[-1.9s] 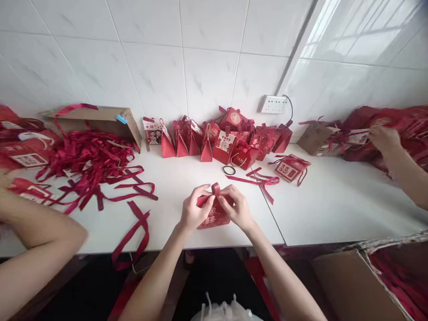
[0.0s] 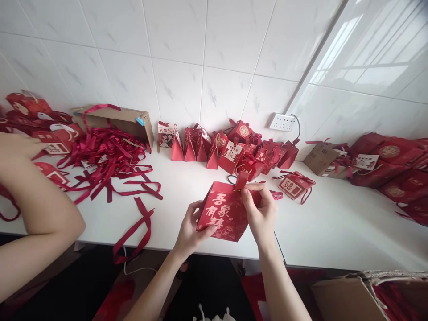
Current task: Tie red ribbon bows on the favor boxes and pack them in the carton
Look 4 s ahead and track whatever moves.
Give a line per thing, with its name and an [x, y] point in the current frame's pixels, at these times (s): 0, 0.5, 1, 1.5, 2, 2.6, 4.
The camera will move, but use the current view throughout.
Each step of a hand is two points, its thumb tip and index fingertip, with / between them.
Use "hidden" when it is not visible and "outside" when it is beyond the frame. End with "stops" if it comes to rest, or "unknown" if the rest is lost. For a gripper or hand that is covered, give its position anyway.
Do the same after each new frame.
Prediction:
red triangular favor box with gold calligraphy: [223, 211] [217, 202] [216, 207] [221, 196] [230, 200] [246, 198] outside
left hand: [215, 226]/[205, 205] [208, 226]/[194, 197] unknown
right hand: [244, 189]/[242, 192] [251, 181]/[250, 186] [250, 183]/[251, 188] [242, 191]/[238, 185] [242, 203]/[234, 204] [269, 196]/[265, 185] outside

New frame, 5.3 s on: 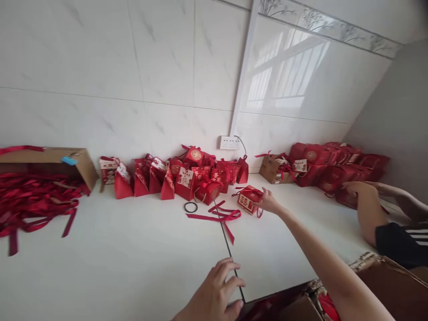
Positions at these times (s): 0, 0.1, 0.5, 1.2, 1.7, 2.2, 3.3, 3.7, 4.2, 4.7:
red favor box with ribbon bow and cream label: [250, 200] [247, 199] [185, 252] [164, 268] [166, 284] [170, 279] [169, 286] [167, 285] [167, 288] [169, 288]
left hand: [237, 304]/[247, 289] [217, 295]/[227, 281] [156, 249]/[156, 236] [145, 258]/[144, 255] [153, 286]/[161, 248] [159, 275]/[158, 258] [167, 271]/[171, 268] [156, 266]/[146, 273] [151, 265]/[136, 290] [149, 265]/[136, 290]
right hand: [253, 204]/[260, 189] [248, 201]/[255, 186] [200, 249]/[188, 213] [173, 254]/[178, 260] [181, 262]/[189, 268] [182, 274]/[190, 289] [174, 269]/[181, 267] [176, 269]/[187, 289] [181, 271]/[190, 288] [185, 272]/[193, 287]

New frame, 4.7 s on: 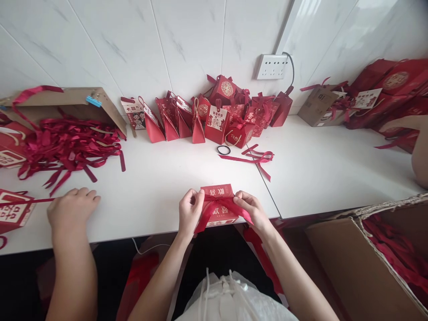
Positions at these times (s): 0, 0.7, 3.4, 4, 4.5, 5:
red favor box with ribbon bow and cream label: [218, 205] [220, 201] [302, 206] [307, 210] [327, 214] [358, 227]
left hand: [202, 190]/[195, 205] [216, 203]/[216, 205] unknown
right hand: [235, 196]/[241, 205] [224, 219]/[234, 177] [302, 228]/[349, 199] [299, 230]/[357, 200] [311, 234]/[390, 211] [319, 241]/outside

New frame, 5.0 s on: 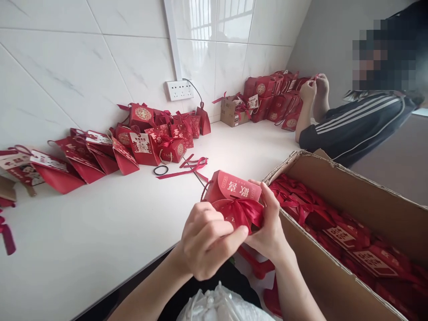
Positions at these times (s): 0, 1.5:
red favor box with ribbon bow and cream label: [235, 203] [408, 239]
left hand: [233, 228]/[243, 227] [279, 216]/[281, 209]
right hand: [230, 225]/[263, 183] [388, 253]/outside

